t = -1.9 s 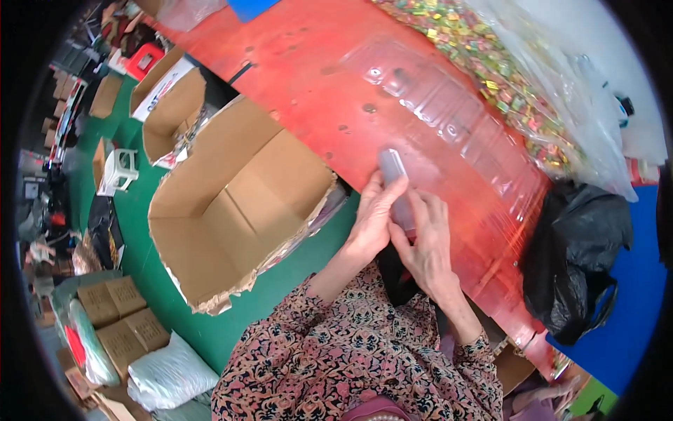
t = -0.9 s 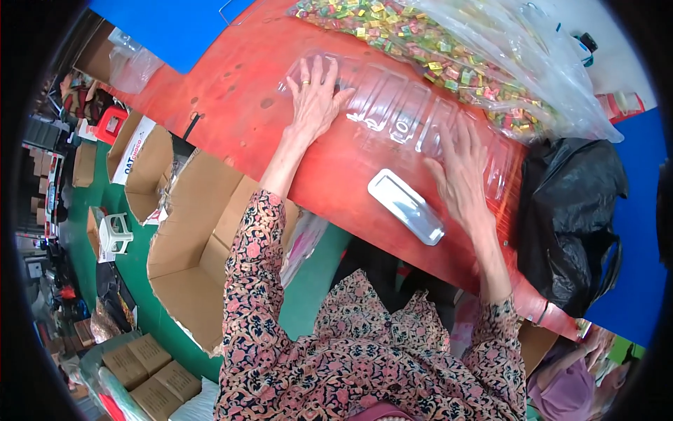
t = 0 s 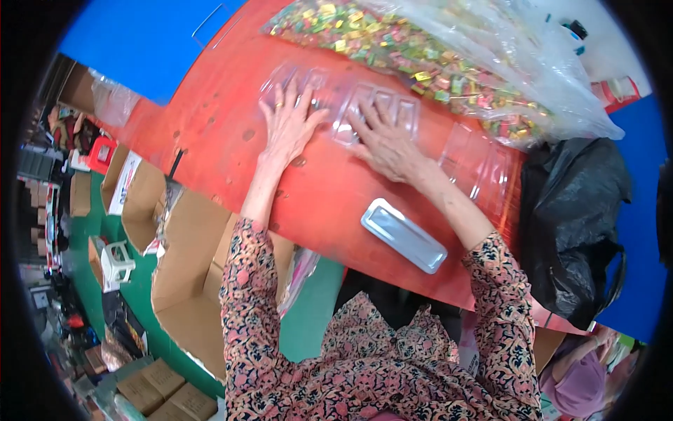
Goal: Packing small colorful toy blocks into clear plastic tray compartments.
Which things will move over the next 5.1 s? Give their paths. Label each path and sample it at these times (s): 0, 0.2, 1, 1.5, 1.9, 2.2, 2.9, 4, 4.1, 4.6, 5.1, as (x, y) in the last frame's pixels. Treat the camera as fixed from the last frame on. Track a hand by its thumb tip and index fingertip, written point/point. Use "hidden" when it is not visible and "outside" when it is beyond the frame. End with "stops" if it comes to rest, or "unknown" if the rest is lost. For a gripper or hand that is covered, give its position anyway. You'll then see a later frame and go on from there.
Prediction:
large clear bag of colorful blocks: (452, 61) (452, 61) (455, 45) (448, 61) (456, 77) (463, 79) (454, 48) (445, 49) (445, 47) (453, 51) (455, 42)
left hand: (325, 112)/(308, 86) (324, 109)/(309, 82) (413, 70)/(430, 43) (415, 52)/(423, 24) (425, 44)/(435, 13) (432, 26)/outside (443, 99)/(451, 52) (460, 93)/(456, 41) (460, 94)/(455, 42) (463, 94)/(456, 42) (444, 65)/(435, 47)
right hand: (351, 147)/(355, 110) (373, 118)/(376, 82) (462, 34)/(473, 33) (443, 21)/(448, 6) (460, 20)/(467, 10) (462, 5)/outside (457, 21)/(461, 7) (459, 33)/(465, 24) (458, 34)/(464, 25) (459, 32)/(466, 26) (453, 7)/(455, 9)

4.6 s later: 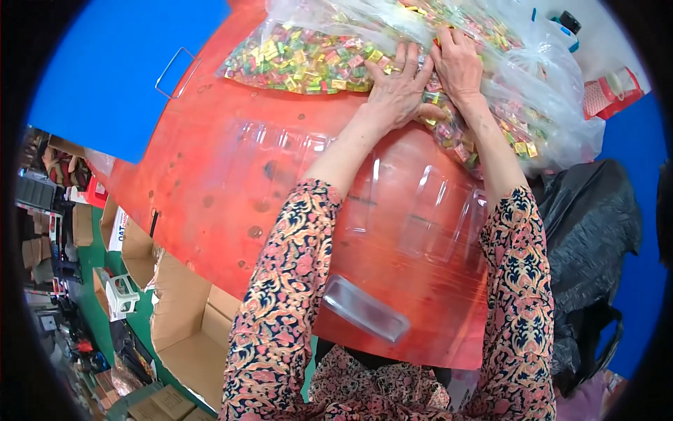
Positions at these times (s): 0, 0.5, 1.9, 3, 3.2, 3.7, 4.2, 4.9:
large clear bag of colorful blocks: (426, 68) (428, 59) (342, 77) stops
handful of colorful toy blocks: hidden (445, 38) (257, 198) (251, 213) (249, 214) (249, 214) (250, 212) (245, 219)
yellow toy block: hidden hidden (238, 174) (260, 100) (257, 107) (255, 116) (245, 125) hidden
left hand: (441, 114)/(429, 56) (416, 90)/(405, 67) (235, 184)/(251, 173) (241, 198)/(245, 187) (240, 198)/(243, 189) (240, 198)/(243, 188) (240, 198)/(248, 186) (230, 204)/(243, 193)
right hand: (432, 43)/(439, 35) (422, 17)/(425, 17) (245, 176)/(240, 178) (264, 95)/(265, 90) (258, 100)/(259, 95) (254, 108)/(253, 102) (248, 117)/(246, 116) (242, 139)/(234, 137)

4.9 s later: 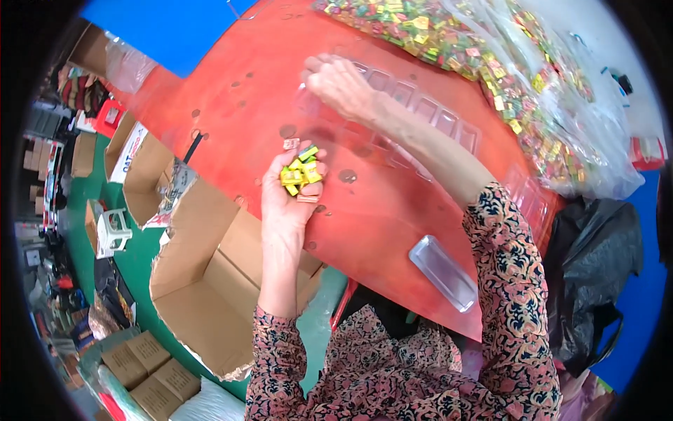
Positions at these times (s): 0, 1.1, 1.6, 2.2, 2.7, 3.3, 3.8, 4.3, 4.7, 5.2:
handful of colorful toy blocks: (301, 172) (334, 169) stops
yellow toy block: hidden (328, 72) (300, 108) hidden hidden hidden (410, 113) (325, 82) (372, 59) (373, 124)
left hand: (288, 150)/(305, 142) (318, 139)/(314, 131) (288, 95)/(286, 90) (264, 78)/(272, 71) (268, 101)/(278, 83) (319, 123)/(319, 103) (281, 94)/(274, 90) (296, 94)/(289, 94) (304, 100)/(298, 112) (305, 95)/(311, 86)
right hand: (318, 84)/(310, 79) (331, 73)/(329, 68) (300, 105)/(296, 94) (297, 99)/(308, 81) (309, 147)/(317, 127) (356, 156)/(367, 143) (405, 116)/(412, 108) (329, 84)/(325, 67) (368, 64)/(376, 59) (377, 122)/(369, 104)

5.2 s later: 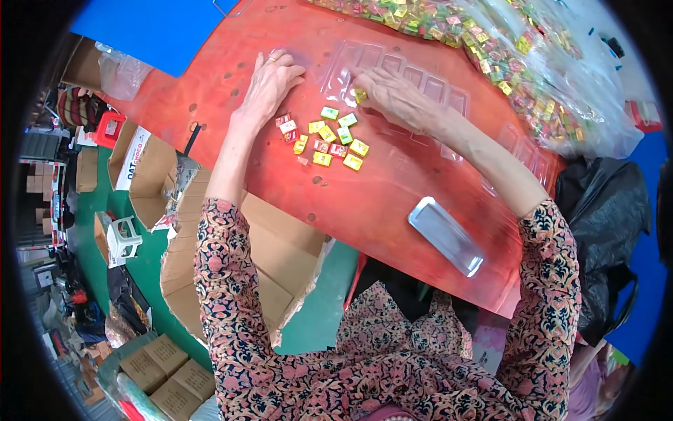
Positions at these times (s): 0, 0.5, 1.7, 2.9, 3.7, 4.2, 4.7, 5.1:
yellow toy block: (361, 95) (352, 88) (413, 47) (356, 49) stops
clear plastic tray: (340, 69) (340, 69) (388, 92) (370, 85) (379, 82) stops
clear plastic tray: (294, 59) (321, 45) (317, 49) (317, 49) (317, 49) (316, 52) stops
clear plastic tray: hidden hidden (406, 143) (406, 143) (409, 137) (415, 128) (418, 122) (425, 111)
clear plastic tray: hidden hidden (435, 144) (435, 144) (435, 144) (435, 144) (441, 136) (445, 135)
left hand: (295, 78)/(301, 69) (328, 42)/(326, 39) (349, 76)/(369, 61) (348, 82)/(354, 69) (325, 68)/(335, 57) (305, 69)/(306, 62) (370, 103)/(367, 91) (412, 142)/(418, 135)
right hand: (366, 94)/(357, 79) (355, 91)/(361, 80) (406, 54)/(413, 44) (387, 49)/(385, 43) (438, 91)/(442, 85) (452, 120)/(450, 110) (475, 111)/(472, 102) (476, 122)/(471, 114)

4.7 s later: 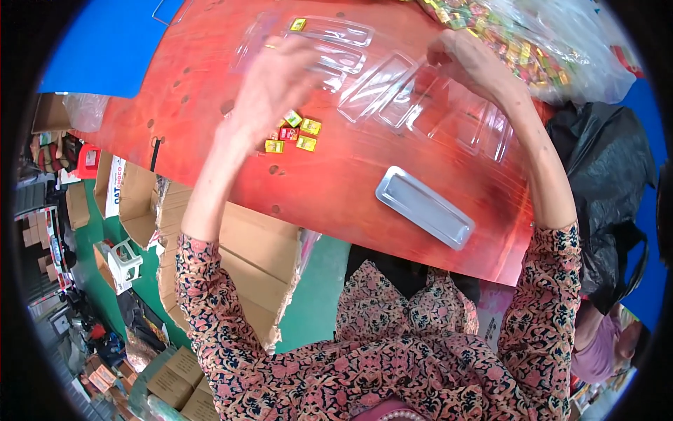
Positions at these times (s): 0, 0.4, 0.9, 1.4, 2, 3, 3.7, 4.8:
clear plastic tray: (253, 42) (253, 42) (253, 42) (253, 42) (251, 38) (377, 44) hidden hidden
clear plastic tray: (374, 86) (383, 73) (419, 66) (423, 49) (423, 49) (423, 49) (423, 49) (403, 54)
clear plastic tray: (405, 97) (410, 95) (425, 103) (411, 90) (405, 71) (411, 65) (411, 65) (393, 78)
clear plastic tray: (431, 111) (431, 111) (431, 111) (431, 111) (404, 93) (363, 93) stops
clear plastic tray: hidden hidden hidden hidden (502, 133) (500, 130) (478, 145) (430, 156)
clear plastic tray: hidden hidden hidden hidden (527, 139) (523, 130) (508, 111) (481, 100)
left hand: (317, 76)/(312, 64) (374, 110)/(379, 100) (395, 78)/(414, 74) (366, 24)/(383, 14) (242, 50)/(233, 46) (344, 60)/(345, 50) (454, 127)/(462, 123) (390, 88)/(398, 52)
right hand: (441, 64)/(436, 56) (444, 76)/(437, 68) (456, 95)/(454, 94) (437, 104)/(445, 103) (422, 87)/(427, 75) (494, 146)/(510, 126) (510, 148)/(509, 123) (452, 162)/(452, 130)

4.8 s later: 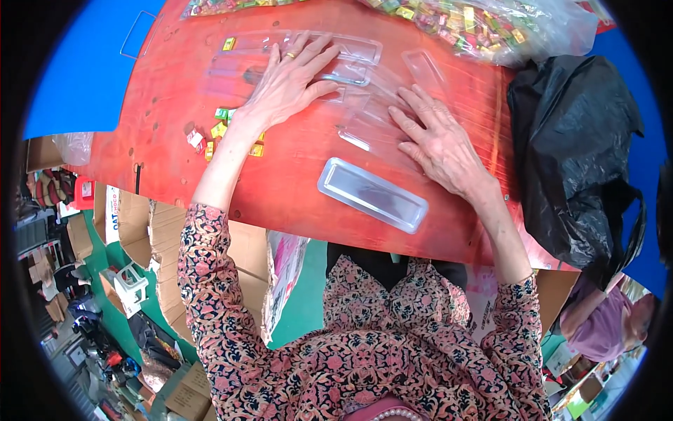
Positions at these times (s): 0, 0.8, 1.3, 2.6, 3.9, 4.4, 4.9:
stack of clear plastic trays: (372, 195) (372, 195) (372, 195) (457, 194) (483, 193) stops
handful of colorful toy blocks: (221, 134) (221, 134) (227, 140) (269, 142) (285, 143) (289, 151) (289, 151)
clear plastic tray: (336, 73) (320, 69) stops
clear plastic tray: (381, 142) (411, 133) stops
clear plastic tray: (426, 76) (448, 68) (436, 66) stops
left hand: (333, 83)/(337, 46) (399, 113)/(410, 67) (207, 125)/(200, 107) (285, 162)/(274, 132) (257, 145)/(241, 121) (254, 178)/(242, 142) (239, 147)/(240, 134)
right hand: (405, 144)/(400, 112) (432, 110)/(435, 81) (332, 119)/(330, 90) (467, 213)/(468, 178) (413, 242)/(410, 231) (530, 307)/(530, 299) (386, 246)/(388, 237)

